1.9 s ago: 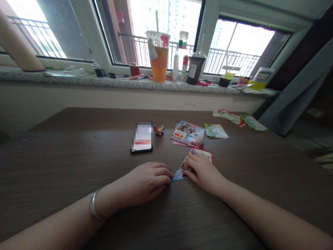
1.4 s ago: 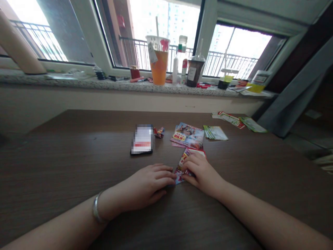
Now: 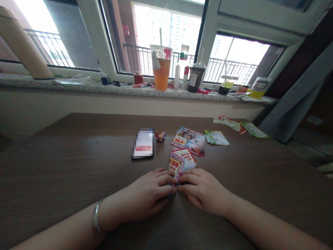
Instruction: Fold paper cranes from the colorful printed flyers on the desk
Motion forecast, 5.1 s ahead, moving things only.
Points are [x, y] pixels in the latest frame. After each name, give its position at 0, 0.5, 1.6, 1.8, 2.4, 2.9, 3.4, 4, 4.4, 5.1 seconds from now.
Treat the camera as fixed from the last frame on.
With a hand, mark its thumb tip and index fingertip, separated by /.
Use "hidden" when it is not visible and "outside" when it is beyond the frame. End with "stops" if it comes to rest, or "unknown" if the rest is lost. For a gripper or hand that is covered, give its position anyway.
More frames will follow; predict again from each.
red-bordered colorful square flyer: [181, 166] [180, 166] [181, 167] [181, 168] [182, 168] [183, 167] [182, 167] [182, 167] [182, 167] [179, 173]
left hand: [167, 201]/[180, 193] [168, 200]/[180, 195] [168, 200]/[179, 192] [164, 194]/[177, 185] [168, 196]/[179, 191] [169, 198]/[177, 194] [165, 198]/[172, 200] [164, 202]/[167, 204] [163, 202]/[164, 206] [171, 214]/[177, 214]
right hand: [186, 193]/[177, 191] [190, 184]/[185, 185] [200, 171]/[198, 171] [200, 172]/[199, 172] [190, 195]/[180, 190] [189, 190]/[180, 185] [188, 193]/[178, 188] [191, 190]/[182, 186] [198, 176]/[198, 176] [191, 177]/[188, 163]

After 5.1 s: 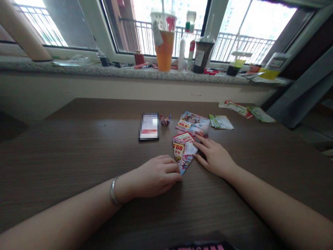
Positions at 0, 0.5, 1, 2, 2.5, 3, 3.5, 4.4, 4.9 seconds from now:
red-bordered colorful square flyer: [184, 151] [179, 163] [179, 164] [181, 165] [180, 166] [181, 160] [181, 158] stops
left hand: [177, 182]/[182, 182] [177, 183]/[181, 154] [179, 187]/[182, 150] [177, 181]/[180, 150] [175, 178]/[179, 149] [167, 152]/[173, 138] [171, 165]/[179, 161] [165, 165]/[171, 157] [161, 164]/[167, 158]
right hand: [195, 155]/[192, 143] [191, 168]/[183, 150] [189, 172]/[183, 150] [196, 162]/[196, 165] [196, 167]/[183, 164] [193, 172]/[185, 157] [193, 170]/[185, 154] [200, 167]/[190, 157] [202, 161]/[194, 157]

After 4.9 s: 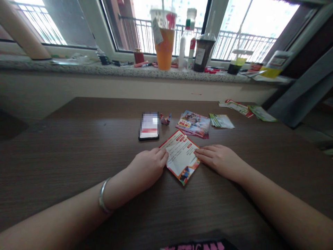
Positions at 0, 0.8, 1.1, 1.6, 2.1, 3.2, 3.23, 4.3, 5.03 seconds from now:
red-bordered colorful square flyer: [181, 156] [181, 144] [181, 144] [181, 143] [182, 142] [180, 143] [180, 143] [182, 151] [182, 150]
left hand: [161, 164]/[167, 157] [165, 154]/[168, 145] [167, 150]/[170, 139] [165, 151]/[176, 148] [171, 166]/[181, 149] [163, 152]/[170, 140] [163, 152]/[171, 138] [167, 158]/[175, 160] [171, 172]/[180, 163]
right hand: [203, 160]/[194, 156] [203, 155]/[199, 155] [203, 150]/[201, 146] [200, 154]/[190, 150] [197, 158]/[186, 153] [199, 156]/[196, 155] [199, 156]/[196, 155] [198, 159]/[193, 159] [196, 168]/[190, 166]

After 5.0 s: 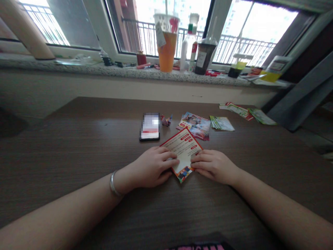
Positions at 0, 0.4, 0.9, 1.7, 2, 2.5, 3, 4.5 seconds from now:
red-bordered colorful square flyer: [183, 152] [180, 153] [178, 151] stops
left hand: [172, 173]/[181, 165] [178, 185]/[181, 169] [180, 177]/[174, 174] [174, 165]/[169, 166] [170, 163]/[166, 164] [168, 160]/[165, 160] stops
right hand: [196, 170]/[191, 167] [193, 169]/[190, 170] [190, 172]/[189, 172] [193, 170]/[187, 168] [193, 169]/[186, 168] [193, 167]/[184, 165] [193, 166]/[184, 163] [193, 165]/[184, 162]

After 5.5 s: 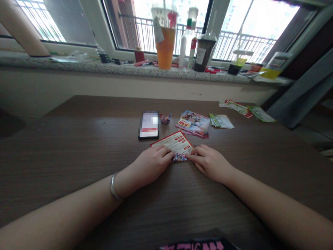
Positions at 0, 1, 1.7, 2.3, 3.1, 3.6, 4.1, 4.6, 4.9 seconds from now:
left hand: [170, 161]/[174, 156] [177, 181]/[181, 159] [176, 181]/[184, 162] [176, 181]/[183, 164] [177, 180]/[184, 164] [176, 180]/[183, 165] [177, 178]/[184, 164] [177, 173]/[187, 164] [171, 172]/[182, 165]
right hand: [193, 161]/[185, 158] [192, 163]/[186, 157] [192, 166]/[185, 163] [192, 165]/[188, 164] [205, 162]/[202, 163] [209, 162]/[207, 164] [200, 165]/[192, 162] [195, 167]/[188, 165] [196, 167]/[188, 165]

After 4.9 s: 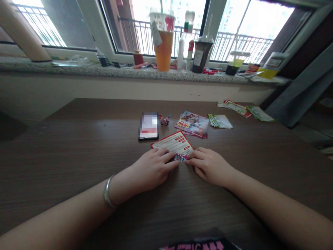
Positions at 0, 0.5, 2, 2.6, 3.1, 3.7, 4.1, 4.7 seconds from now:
red-bordered colorful square flyer: [176, 147] [175, 147] [174, 149] [181, 156] [177, 165] [174, 158] [175, 156] [180, 156]
left hand: [170, 172]/[180, 164] [161, 170]/[174, 166] [158, 162]/[161, 164] [169, 166]/[171, 165] [170, 169]/[175, 163] [168, 163]/[174, 159] [170, 169]/[174, 162] [169, 163]/[173, 161]
right hand: [193, 166]/[185, 164] [194, 166]/[185, 164] [194, 166]/[186, 164] [196, 160]/[188, 155] [195, 163]/[187, 158] [194, 168]/[185, 159] [195, 162]/[187, 159] [195, 168]/[192, 168]

